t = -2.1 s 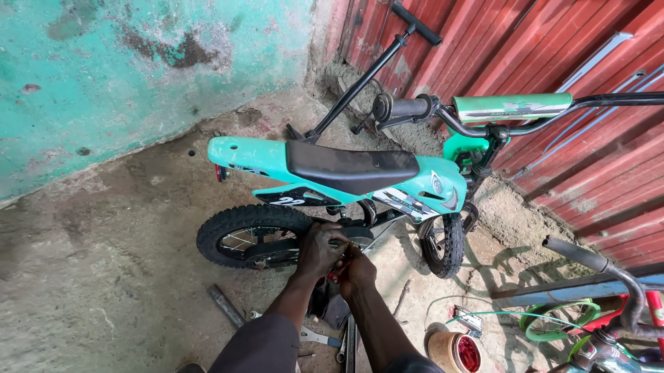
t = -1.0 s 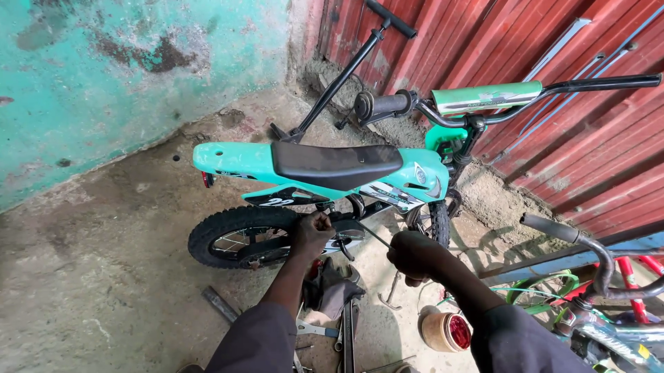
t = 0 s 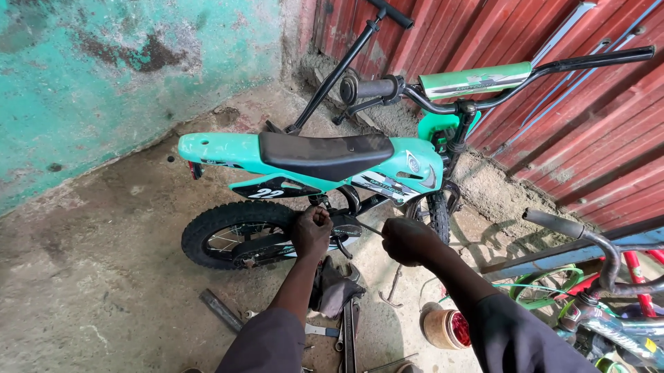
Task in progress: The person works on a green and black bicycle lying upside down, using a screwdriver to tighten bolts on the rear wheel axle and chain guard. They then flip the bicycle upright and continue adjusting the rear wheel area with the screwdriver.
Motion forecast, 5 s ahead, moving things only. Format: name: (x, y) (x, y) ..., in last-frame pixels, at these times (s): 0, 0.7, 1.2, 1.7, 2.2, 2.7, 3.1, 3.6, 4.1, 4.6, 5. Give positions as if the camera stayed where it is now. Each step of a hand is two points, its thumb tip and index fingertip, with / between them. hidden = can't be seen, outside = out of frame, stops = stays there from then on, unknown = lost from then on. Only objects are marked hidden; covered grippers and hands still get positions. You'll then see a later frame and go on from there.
red-handled screwdriver: (378, 233) (370, 226) (339, 216) (340, 218) (339, 215) (338, 214) (339, 213) (339, 213) (338, 211) (348, 219) (381, 210)
right hand: (388, 247)/(392, 246) (377, 243)/(381, 229) (341, 232)/(343, 218) (339, 231)/(339, 220) (341, 228)/(341, 223) (340, 227)/(341, 223) (340, 227)/(340, 222) (340, 225)/(340, 220) (340, 226)/(339, 219) (350, 234)/(358, 217) (388, 217)/(381, 208)

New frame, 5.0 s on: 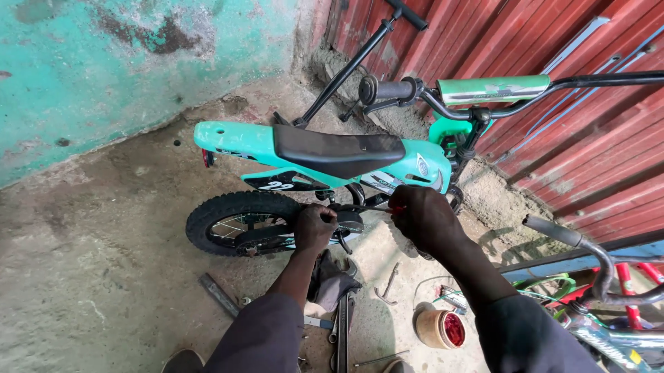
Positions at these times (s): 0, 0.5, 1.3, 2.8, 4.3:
red-handled screwdriver: (390, 209) (372, 197) (361, 196) (353, 204) (370, 201)
right hand: (396, 217)/(389, 207) (380, 198)/(373, 190) (365, 195)/(361, 186) (354, 190)/(350, 185) (378, 186)/(376, 178)

